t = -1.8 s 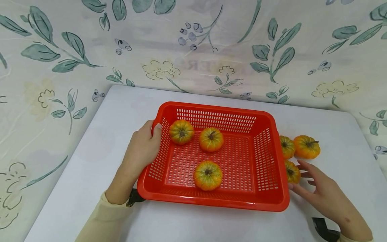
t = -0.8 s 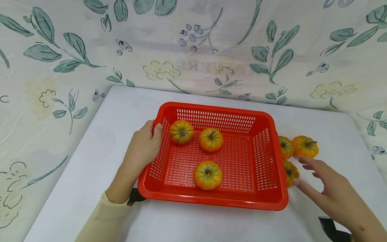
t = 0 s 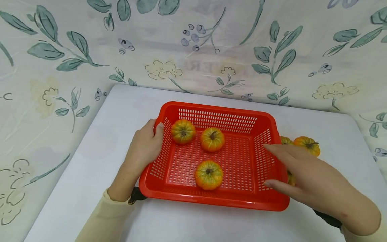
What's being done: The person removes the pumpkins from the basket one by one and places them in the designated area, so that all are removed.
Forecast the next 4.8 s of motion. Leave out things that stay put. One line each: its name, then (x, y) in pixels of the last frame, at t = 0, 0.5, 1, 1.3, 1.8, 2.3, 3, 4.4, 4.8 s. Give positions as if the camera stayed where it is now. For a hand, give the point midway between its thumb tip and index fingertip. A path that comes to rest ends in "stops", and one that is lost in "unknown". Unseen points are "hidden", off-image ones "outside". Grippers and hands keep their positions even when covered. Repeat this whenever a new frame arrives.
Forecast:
small orange pumpkin: (209, 175) (209, 175) (209, 175) (209, 175) (205, 171) (205, 170) (204, 169) (203, 167) (203, 165)
right hand: (252, 165) (219, 168) (198, 169) (194, 172) (193, 171) (193, 170) (192, 168) (192, 165) (192, 163)

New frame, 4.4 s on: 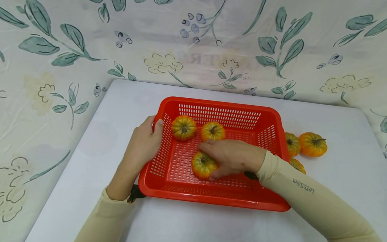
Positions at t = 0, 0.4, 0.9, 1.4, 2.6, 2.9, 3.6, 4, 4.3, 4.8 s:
small orange pumpkin: (204, 165) (204, 164) (205, 163) (205, 160) (241, 136) (272, 143) (319, 161) (321, 166) (320, 169) (314, 170)
right hand: (193, 162) (193, 161) (193, 161) (193, 158) (229, 137) (261, 143) (309, 159) (312, 163) (310, 166) (304, 166)

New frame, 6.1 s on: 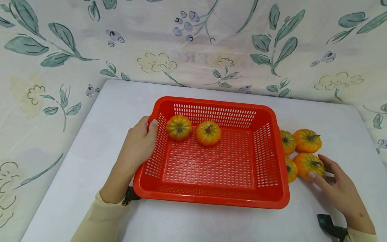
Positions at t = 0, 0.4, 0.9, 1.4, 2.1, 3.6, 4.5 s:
right hand: (300, 162) (300, 162) (300, 161) (304, 156) (240, 142) (191, 137) (191, 135)

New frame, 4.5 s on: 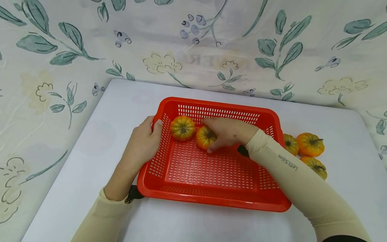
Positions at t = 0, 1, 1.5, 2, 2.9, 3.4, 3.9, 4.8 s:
small orange pumpkin: (207, 138) (206, 138) (205, 137) (205, 134) (212, 127) (231, 134) (297, 146) (335, 164)
right hand: (194, 136) (194, 137) (194, 137) (193, 133) (200, 126) (217, 134) (283, 146) (325, 160)

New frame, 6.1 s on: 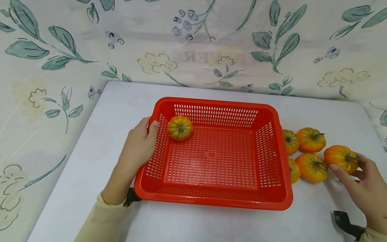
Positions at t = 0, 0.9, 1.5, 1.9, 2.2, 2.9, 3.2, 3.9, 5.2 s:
right hand: (334, 157) (329, 159) (327, 158) (328, 159) (329, 159) (333, 154) (335, 152) (304, 140) (170, 128)

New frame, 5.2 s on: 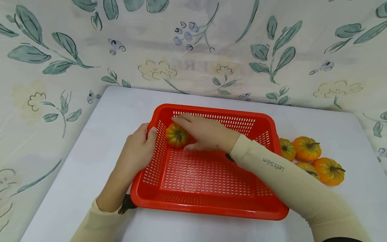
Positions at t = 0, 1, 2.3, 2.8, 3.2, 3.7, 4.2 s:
small orange pumpkin: (177, 135) (177, 143) (181, 136) (203, 134) (217, 138) (261, 139) (303, 139)
right hand: (169, 134) (170, 142) (174, 134) (196, 133) (210, 138) (253, 141) (294, 141)

